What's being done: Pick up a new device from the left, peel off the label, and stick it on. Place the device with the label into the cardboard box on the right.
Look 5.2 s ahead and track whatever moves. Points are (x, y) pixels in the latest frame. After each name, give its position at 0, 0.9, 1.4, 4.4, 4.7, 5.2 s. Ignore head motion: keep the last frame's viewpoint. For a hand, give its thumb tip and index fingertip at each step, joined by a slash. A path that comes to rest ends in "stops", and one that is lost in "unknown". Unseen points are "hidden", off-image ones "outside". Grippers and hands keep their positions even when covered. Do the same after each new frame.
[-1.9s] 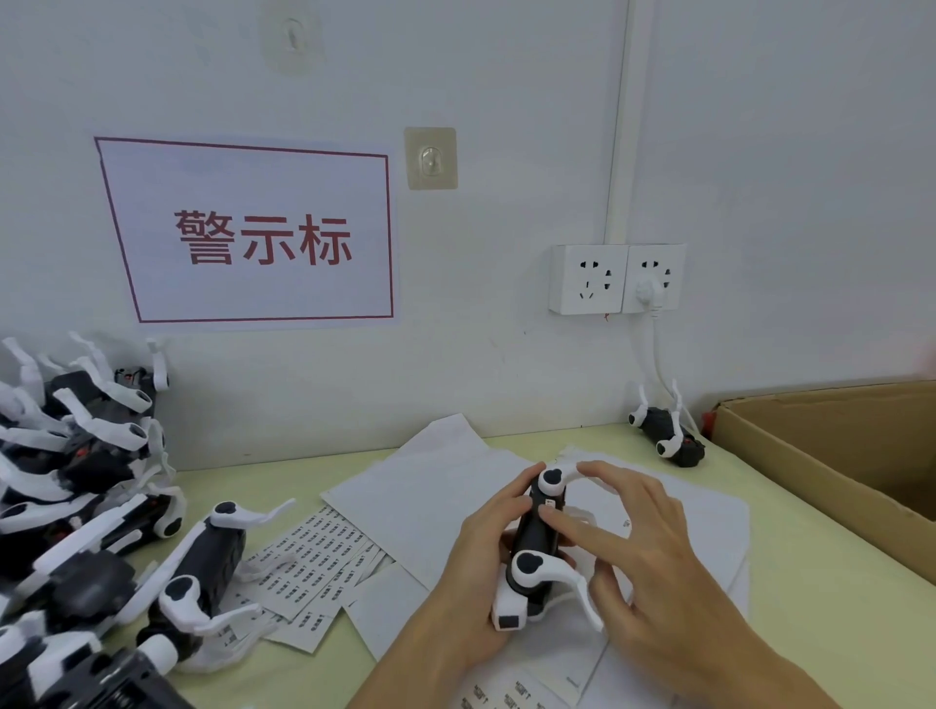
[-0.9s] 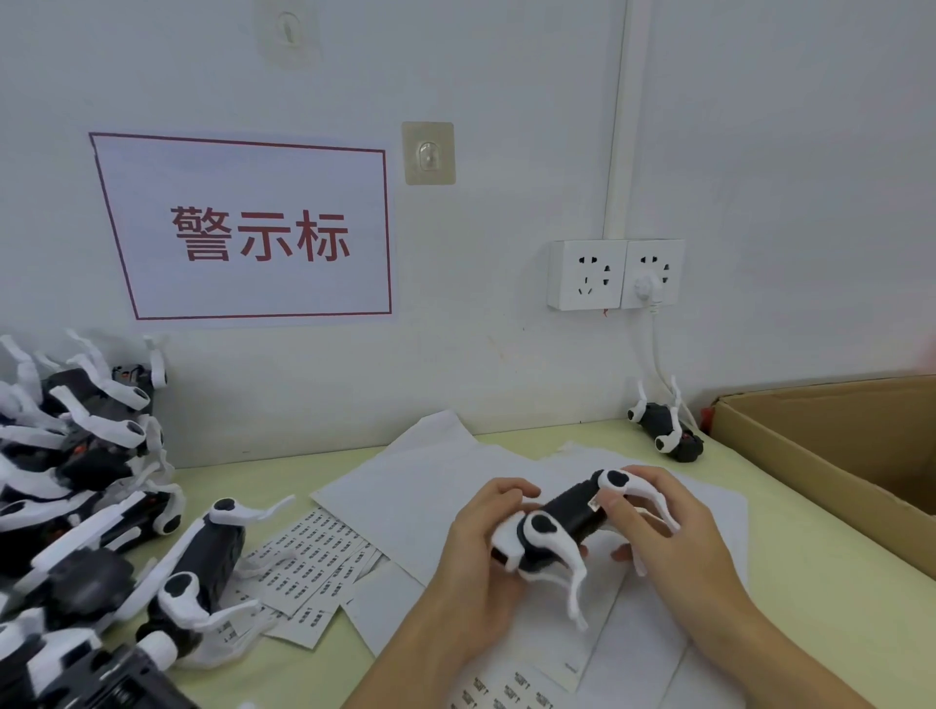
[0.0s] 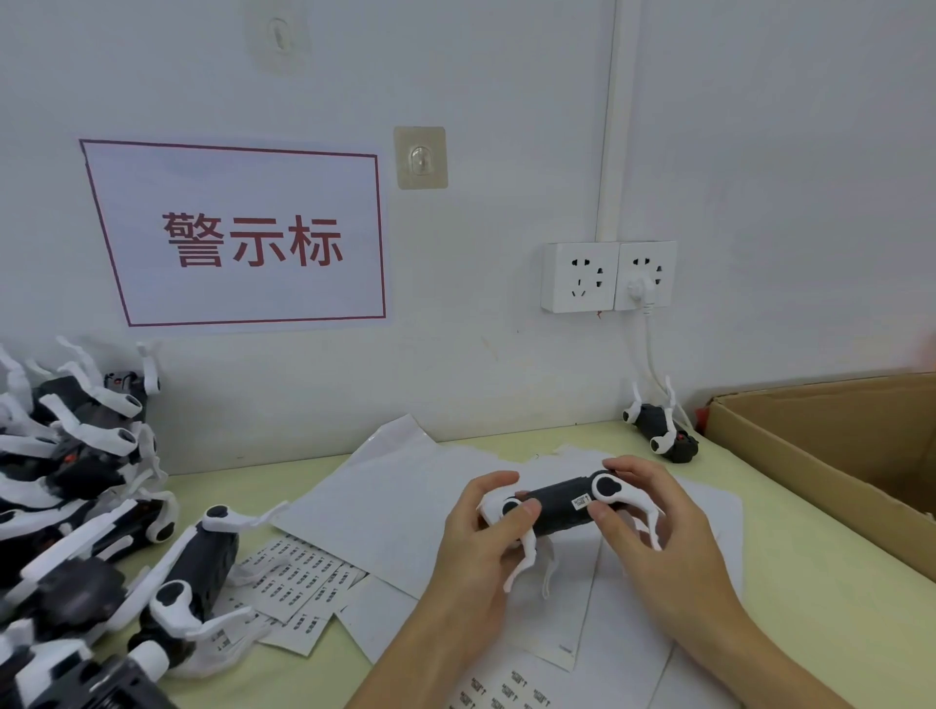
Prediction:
black and white toy robot dog: (560, 504) (578, 508) (598, 475) hidden hidden hidden
black and white toy robot dog: (195, 576) (195, 576) hidden hidden (511, 438) (421, 482)
left hand: (536, 499)/(527, 476) (521, 478)/(543, 491) (506, 494)/(524, 497) unknown
right hand: (590, 504)/(599, 467) (628, 485)/(605, 493) (639, 472)/(614, 484) unknown

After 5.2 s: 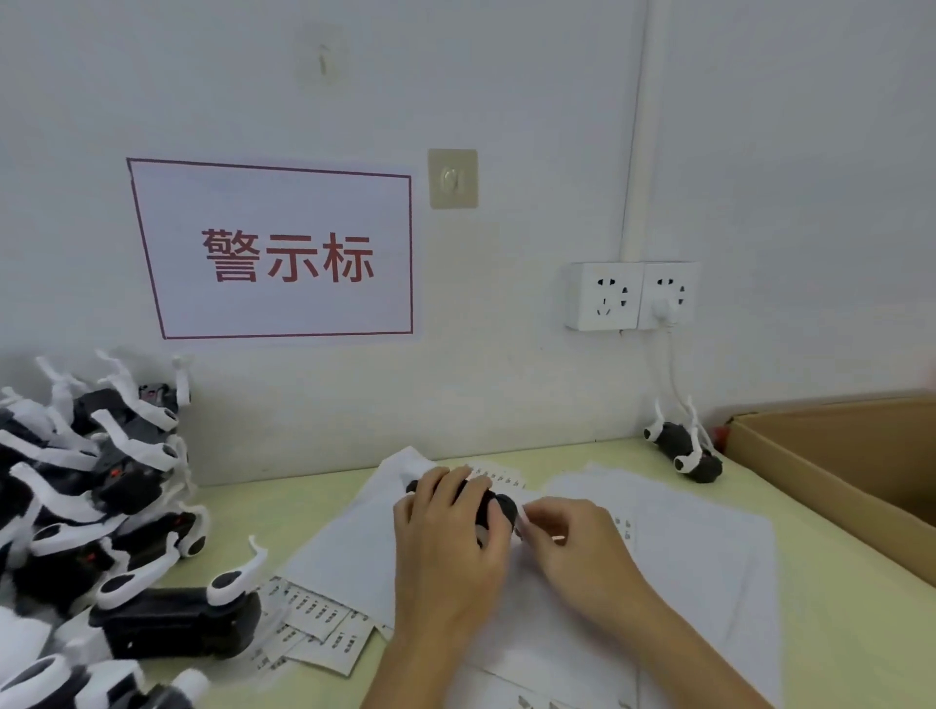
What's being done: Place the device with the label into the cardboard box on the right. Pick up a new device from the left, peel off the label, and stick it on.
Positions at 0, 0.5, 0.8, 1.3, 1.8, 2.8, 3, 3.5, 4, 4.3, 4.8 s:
black and white toy robot dog: (465, 501) (487, 500) (438, 487) (401, 501) stops
white label sheet: (541, 621) (541, 621) (541, 621) (541, 621) (541, 621) (541, 621) (530, 622) (544, 635) (555, 634) (551, 630) (546, 628)
left hand: (495, 503)/(497, 485) (502, 532)/(509, 496) (458, 534)/(458, 505) (556, 540)/(560, 497) (586, 565)/(557, 557) (589, 567)/(555, 565) (583, 554)/(566, 529) (606, 549)/(600, 528) (600, 539)/(586, 549) (584, 551)/(591, 557) (595, 536)/(605, 539)
right hand: (516, 514)/(509, 543) (558, 501)/(544, 504) (583, 518)/(584, 495) (573, 526)/(568, 496) (624, 492)/(599, 474) (602, 552)/(622, 491) (604, 540)/(623, 498) (598, 554)/(594, 531) (608, 546)/(617, 516) (597, 561)/(604, 521) (598, 548)/(618, 506)

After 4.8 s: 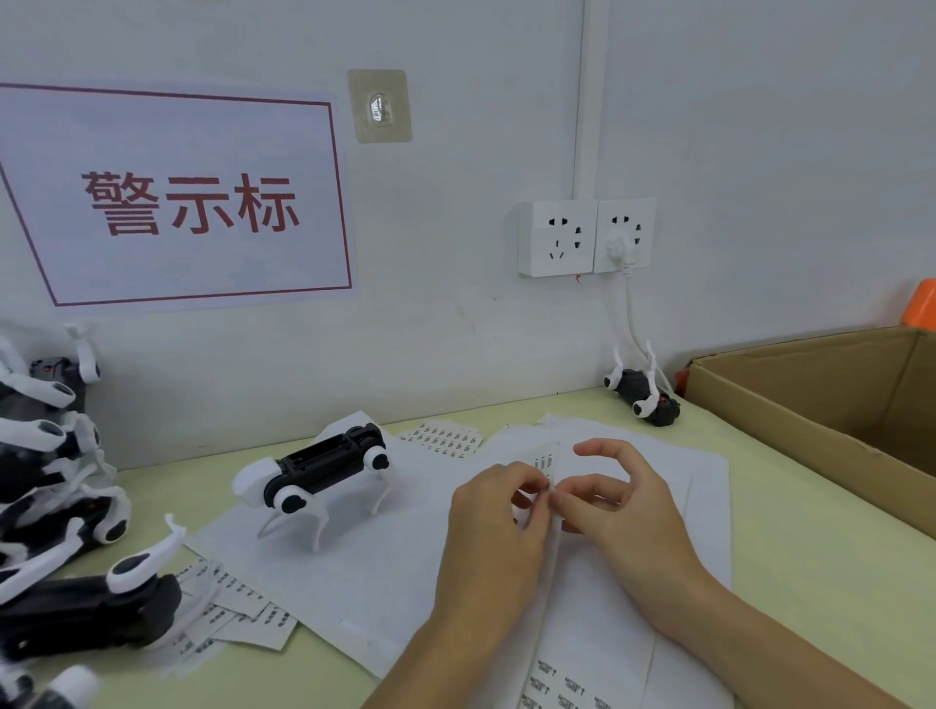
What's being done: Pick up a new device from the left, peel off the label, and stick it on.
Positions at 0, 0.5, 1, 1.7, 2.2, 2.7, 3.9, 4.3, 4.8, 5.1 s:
small white label: hidden hidden hidden (511, 480) (521, 475) (542, 488) (544, 493) (540, 479) (536, 497) (544, 506)
left hand: (547, 485)/(557, 488) (540, 490)/(557, 498) (537, 489)/(550, 501) (503, 476)/(511, 484) (511, 479)/(545, 475) (526, 485)/(545, 492) (542, 488)/(546, 500) (540, 486)/(548, 495) (526, 499)/(526, 516) (531, 517)/(531, 530)
right hand: (551, 497)/(570, 453) (554, 505)/(565, 456) (551, 506)/(562, 461) (534, 511)/(511, 494) (527, 508)/(504, 470) (541, 499)/(547, 496) (546, 497)/(543, 509) (558, 492)/(536, 477) (552, 495)/(534, 506) (548, 503)/(544, 522)

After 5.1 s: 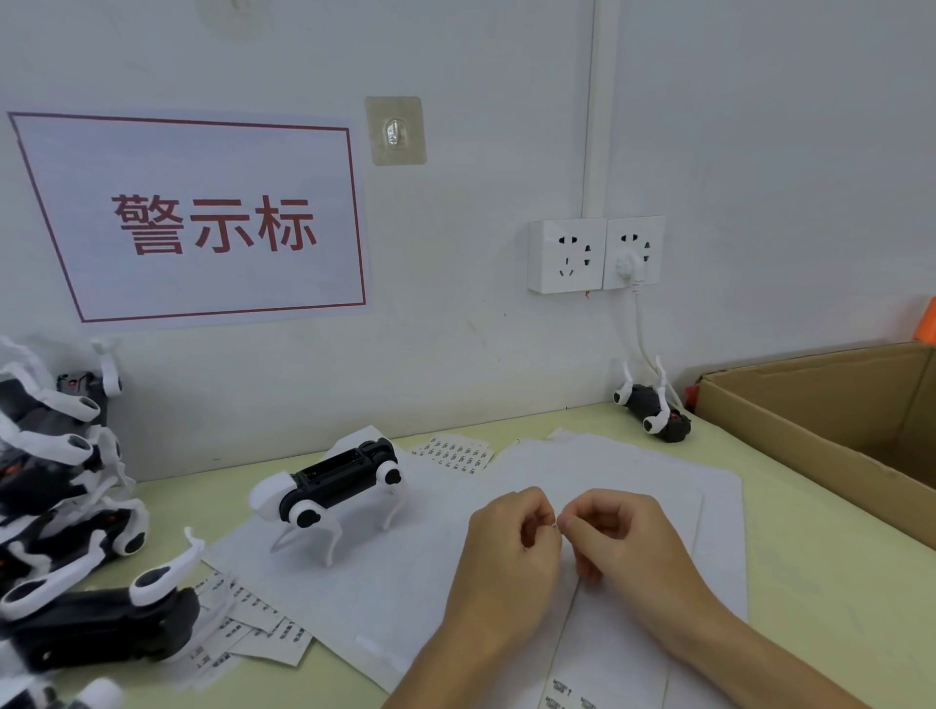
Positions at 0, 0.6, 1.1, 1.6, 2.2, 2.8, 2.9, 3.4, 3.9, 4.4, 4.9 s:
black and white toy robot dog: (335, 477) (335, 477) (341, 471) (470, 463) (505, 518) (513, 527) (516, 528) (510, 526) stops
small white label: (557, 523) (558, 519) (557, 519) (559, 517) (568, 513) (564, 503) (559, 506) (535, 490) (529, 487) stops
left hand: (544, 534)/(544, 547) (494, 483)/(503, 448) (349, 500)/(333, 460) (502, 461)/(457, 440) (542, 514)/(514, 440) (554, 522)/(537, 437) (555, 522)/(541, 438) (550, 521)/(539, 438) (544, 507)/(540, 441) (532, 492)/(538, 442) (529, 490)/(537, 441)
right hand: (560, 521)/(557, 540) (566, 508)/(558, 527) (564, 509)/(557, 529) (567, 509)/(559, 528) (571, 505)/(570, 530) (569, 507)/(567, 504) (564, 503)/(563, 505) (529, 483)/(533, 495) (526, 477)/(527, 489) stops

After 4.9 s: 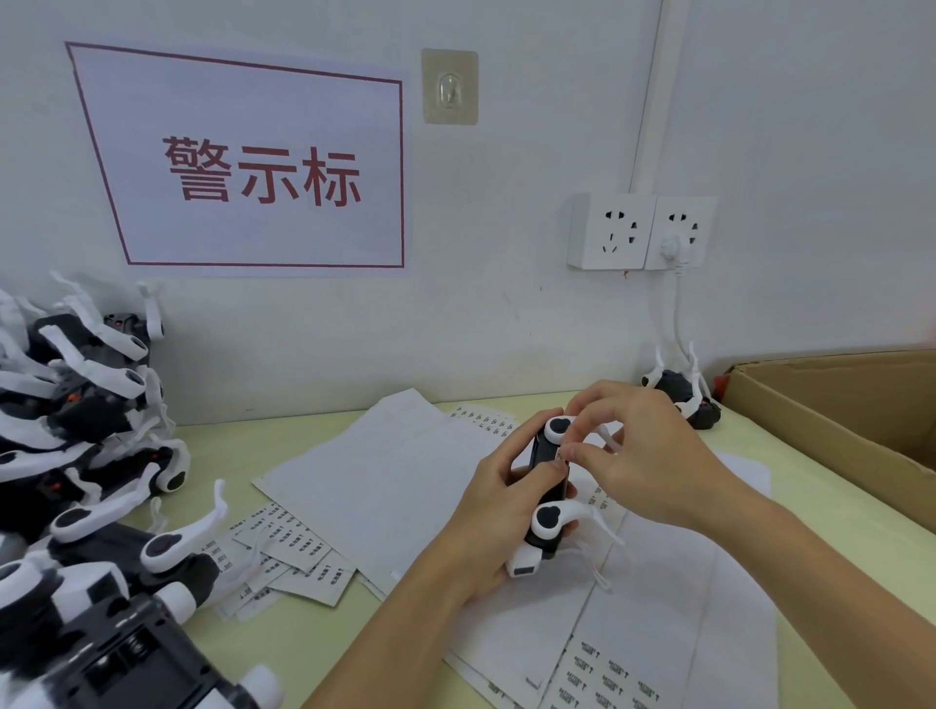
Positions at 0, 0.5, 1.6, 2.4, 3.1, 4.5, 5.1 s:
black and white toy robot dog: (547, 488) (546, 487) (547, 489) (546, 489) (526, 479) (544, 486) (568, 429)
small white label: (560, 455) (559, 454) (560, 455) (557, 452) (534, 446) (557, 453) (595, 413)
left hand: (564, 460)/(576, 413) (564, 466)/(576, 415) (565, 465)/(572, 413) (567, 466)/(573, 414) (532, 448)/(552, 406) (547, 465)/(553, 398) (535, 428)/(543, 432)
right hand: (560, 447)/(560, 459) (561, 448)/(561, 462) (561, 448)/(564, 461) (559, 443)/(561, 452) (585, 454)/(519, 437) (558, 418)/(544, 388) (595, 383)/(593, 393)

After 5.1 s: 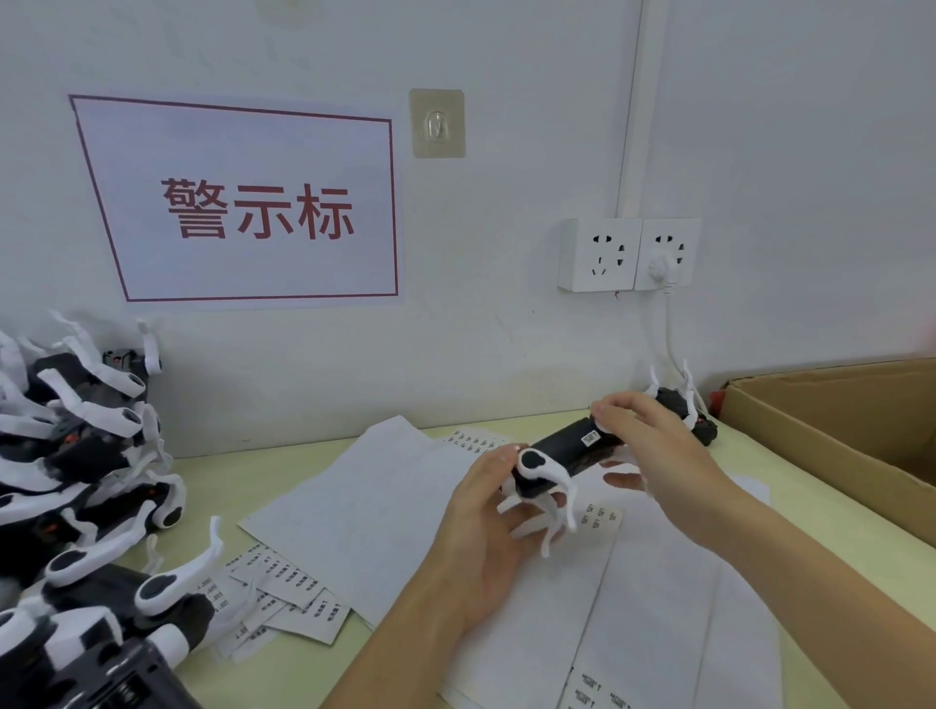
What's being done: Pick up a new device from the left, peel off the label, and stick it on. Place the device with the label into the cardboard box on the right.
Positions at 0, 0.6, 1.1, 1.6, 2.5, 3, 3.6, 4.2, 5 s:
black and white toy robot dog: (563, 453) (556, 462) (555, 470) (563, 462) (538, 456) (570, 480) outside hidden hidden
small white label: (589, 437) (582, 465) (585, 462) (588, 459) (559, 459) (592, 488) hidden hidden hidden
left hand: (529, 454)/(539, 457) (530, 453)/(523, 454) (504, 445)/(510, 462) (501, 451)/(517, 451) (506, 436)/(512, 447) (539, 453)/(541, 465) (495, 457)/(518, 464) (515, 501)/(545, 499) (537, 528)/(529, 515)
right hand: (588, 407)/(587, 416) (597, 445)/(592, 448) (595, 448)/(575, 461) (605, 452)/(589, 450) (587, 449)/(567, 437) (620, 489)/(601, 479) outside/(895, 401) (694, 509)/(682, 532) (572, 489)/(563, 460)

